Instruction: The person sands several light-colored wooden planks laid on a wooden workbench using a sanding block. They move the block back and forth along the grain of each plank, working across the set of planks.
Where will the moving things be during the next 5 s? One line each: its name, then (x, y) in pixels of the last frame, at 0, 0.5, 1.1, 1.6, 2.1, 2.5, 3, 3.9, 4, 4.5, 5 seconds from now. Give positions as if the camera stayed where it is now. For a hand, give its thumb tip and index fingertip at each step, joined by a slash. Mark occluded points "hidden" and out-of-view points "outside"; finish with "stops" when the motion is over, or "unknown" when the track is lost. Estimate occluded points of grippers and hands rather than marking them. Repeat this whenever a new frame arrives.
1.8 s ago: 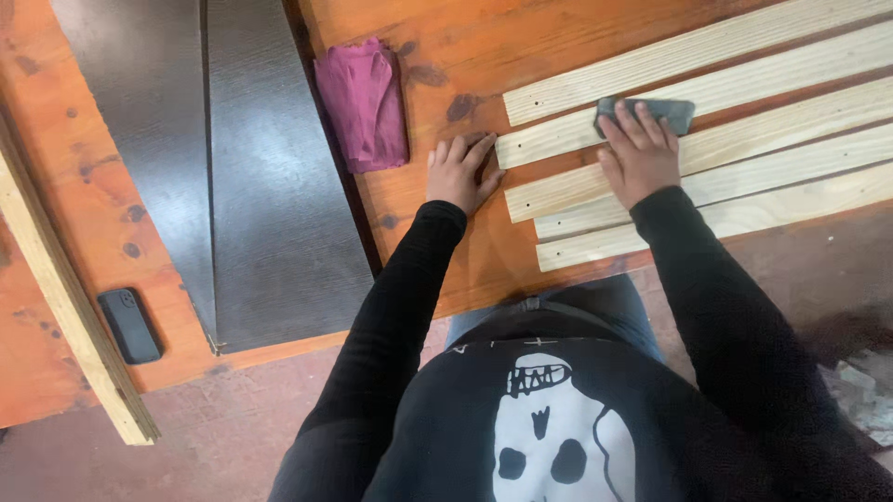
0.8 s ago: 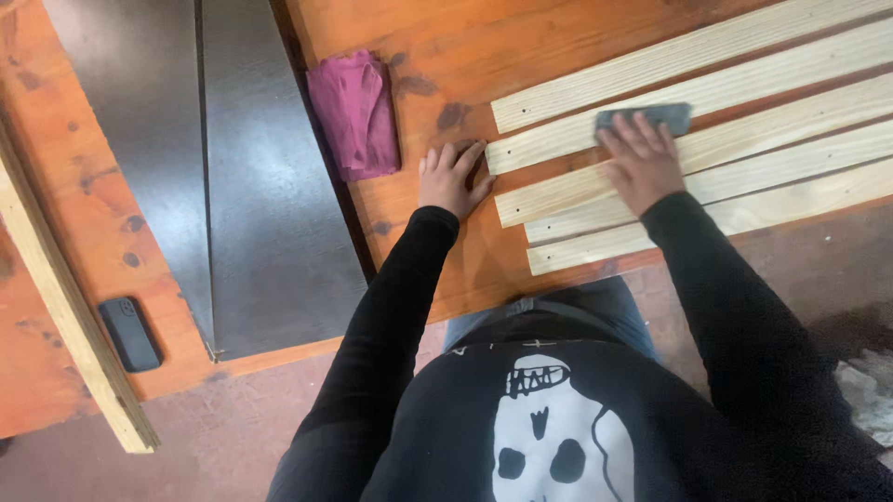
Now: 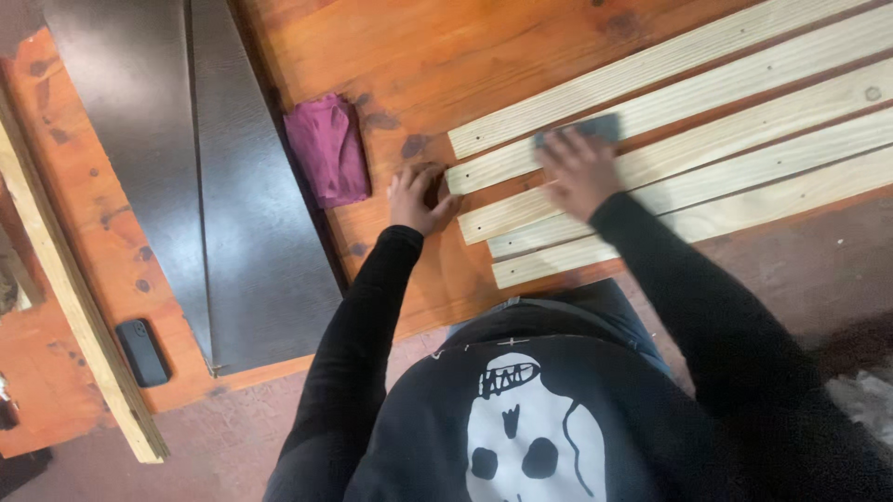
dark gray sanding block: (578, 137) (633, 115) (633, 113) (608, 123) (544, 152) (580, 141) (639, 128) (521, 158) (539, 149) (524, 160) (578, 137)
left hand: (455, 200)/(442, 168) (490, 187)/(476, 157) (493, 186)/(472, 158) (492, 187)/(475, 158) (489, 187)/(472, 157) (488, 193)/(475, 161) (487, 194)/(476, 162) (482, 193)/(477, 161) stops
right hand: (546, 189)/(535, 150) (612, 162)/(599, 129) (618, 153)/(600, 129) (597, 164)/(575, 142) (539, 198)/(515, 173) (566, 190)/(547, 158) (605, 160)/(605, 139) (490, 205)/(488, 170) (513, 193)/(505, 162) (502, 208)/(493, 175) (551, 186)/(542, 147)

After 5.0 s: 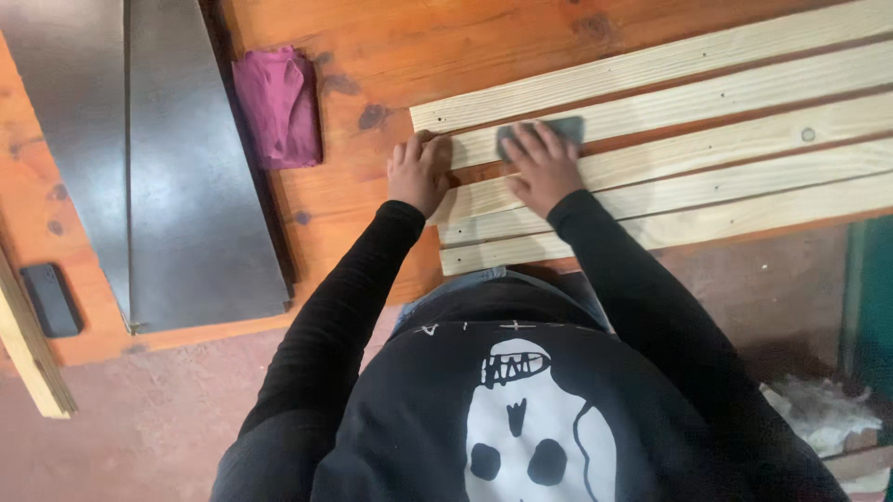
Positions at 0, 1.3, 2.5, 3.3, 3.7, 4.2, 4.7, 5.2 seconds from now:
dark gray sanding block: (540, 138) (620, 120) (651, 123) (574, 135) (637, 124) (651, 121) (629, 126) (627, 122)
left hand: (439, 178)/(439, 141) (488, 181)/(490, 142) (482, 171)/(493, 147) stops
right hand: (508, 183)/(504, 142) (591, 170)/(582, 134) (609, 163)/(616, 124) (537, 187)/(533, 149) (587, 157)/(602, 124) (611, 155)/(617, 125) (588, 156)/(594, 125) (581, 149)/(595, 120)

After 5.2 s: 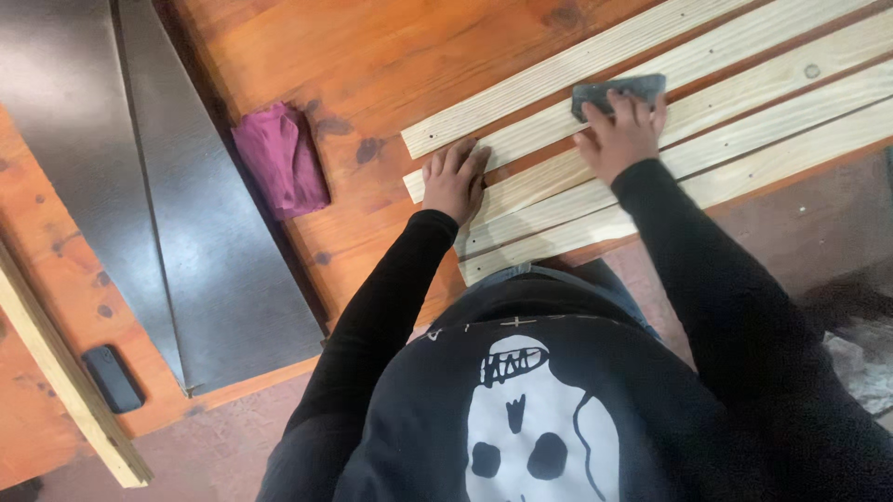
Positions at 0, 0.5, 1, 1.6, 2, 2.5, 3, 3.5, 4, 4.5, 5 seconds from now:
dark gray sanding block: (618, 98) (624, 93) (623, 91) (643, 79) (654, 69) (612, 94) (661, 69) (705, 49) (622, 93) (629, 89) (651, 78)
left hand: (478, 180)/(485, 151) (479, 183)/(486, 152) (477, 176)/(485, 147) (480, 173)/(486, 145) (546, 162)/(545, 128) (541, 155)/(537, 112) (541, 155)/(538, 113) (540, 159)/(540, 122) (532, 161)/(540, 126) (531, 151)/(548, 115) (528, 155)/(548, 116)
right hand: (576, 134)/(585, 103) (586, 138)/(589, 105) (587, 137)/(591, 102) (611, 124)/(608, 91) (629, 123)/(617, 86) (598, 162)/(579, 120) (644, 136)/(623, 93) (680, 104)/(663, 70) (593, 151)/(586, 104) (595, 150)/(597, 101) (611, 140)/(606, 96)

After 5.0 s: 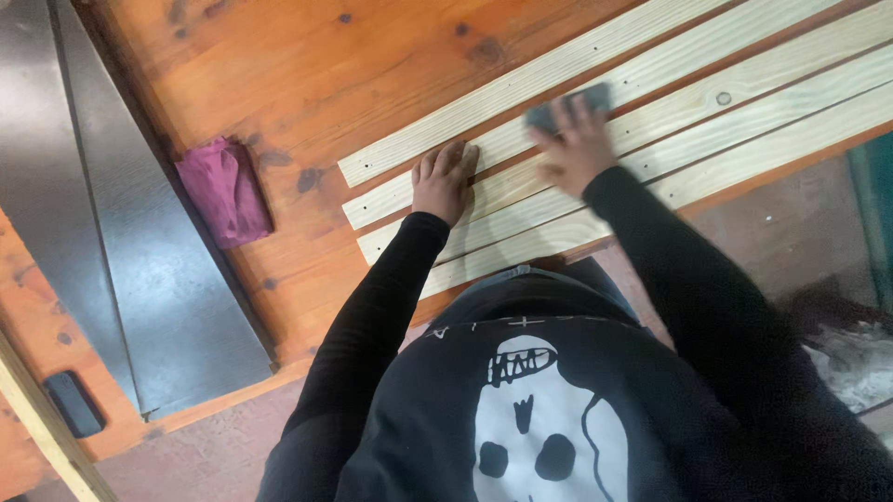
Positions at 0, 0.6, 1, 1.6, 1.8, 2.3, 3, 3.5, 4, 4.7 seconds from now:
dark gray sanding block: (568, 112) (528, 128) (608, 93) (612, 91) (533, 125) (610, 87) (557, 111) (589, 96) (610, 87) (656, 63)
left hand: (461, 184)/(476, 148) (466, 188)/(475, 146) (461, 178)/(476, 148) (463, 180)/(475, 145) (467, 179)/(476, 145) (475, 184)/(474, 143) (479, 186)/(473, 144) (478, 187)/(473, 142) (478, 186)/(473, 144) (495, 172)/(480, 144)
right hand: (536, 170)/(529, 129) (498, 196)/(491, 150) (564, 147)/(562, 105) (567, 138)/(570, 103) (507, 184)/(497, 147) (564, 129)/(571, 90) (526, 169)/(519, 131) (556, 140)/(555, 111) (574, 132)/(572, 100) (637, 120)/(624, 82)

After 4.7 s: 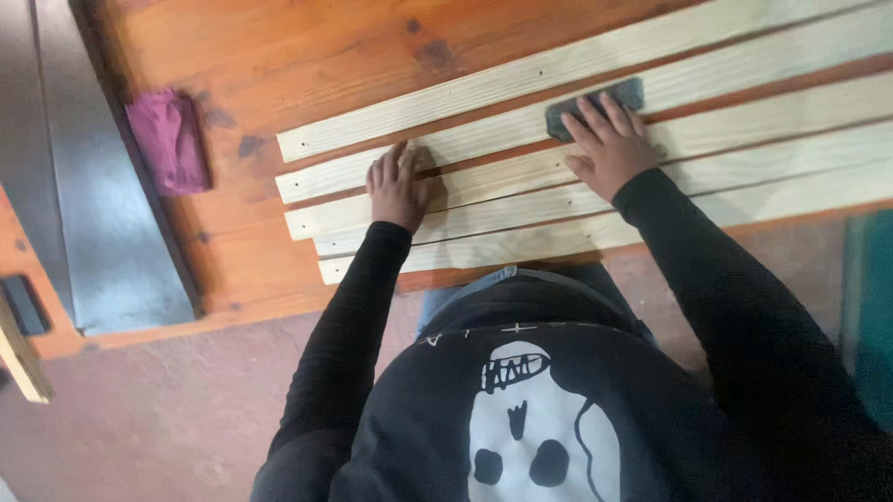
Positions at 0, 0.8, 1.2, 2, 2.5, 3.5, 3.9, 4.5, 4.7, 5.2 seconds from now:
dark gray sanding block: (594, 107) (588, 107) (710, 82) (687, 100) (554, 126) (524, 134) (526, 124) (545, 118) (543, 121) (633, 95)
left hand: (429, 181)/(416, 151) (476, 185)/(468, 141) (475, 182)/(467, 142) (451, 191)/(472, 148) (452, 195)/(473, 153) (459, 190)/(473, 155) (460, 189)/(472, 151) (457, 188)/(466, 150) (464, 181)/(463, 146) (483, 170)/(472, 132)
right hand: (567, 160)/(562, 119) (565, 165)/(557, 122) (663, 138)/(675, 86) (636, 151)/(649, 106) (530, 176)/(525, 145) (488, 184)/(491, 137) (501, 172)/(491, 136) (523, 168)/(510, 135) (526, 171)/(510, 132) (607, 150)/(597, 104)

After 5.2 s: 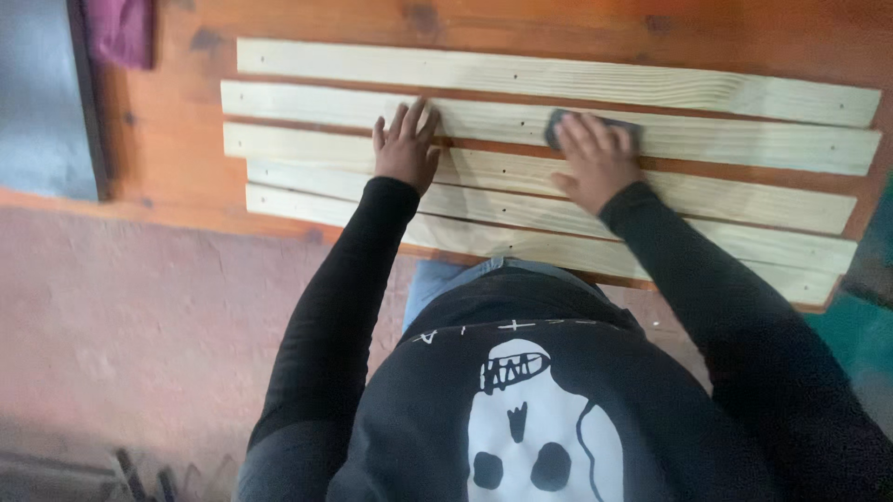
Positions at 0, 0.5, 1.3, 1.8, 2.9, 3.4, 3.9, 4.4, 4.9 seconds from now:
dark gray sanding block: (593, 134) (574, 123) (566, 133) (566, 129) (550, 135) (568, 137) (652, 149) (674, 152) (565, 137)
left hand: (438, 154)/(438, 113) (441, 151)/(438, 105) (422, 158)/(439, 106) (422, 160)/(441, 114) (479, 187)/(491, 136) (468, 189)/(489, 145) (468, 186)/(490, 146) (469, 179)/(489, 147) (462, 189)/(491, 146)
right hand: (554, 177)/(560, 130) (547, 171)/(536, 130) (534, 184)/(527, 139) (521, 177)/(529, 126) (503, 174)/(508, 135) (516, 175)/(539, 130) (601, 173)/(626, 136) (628, 173)/(652, 140) (535, 175)/(537, 137)

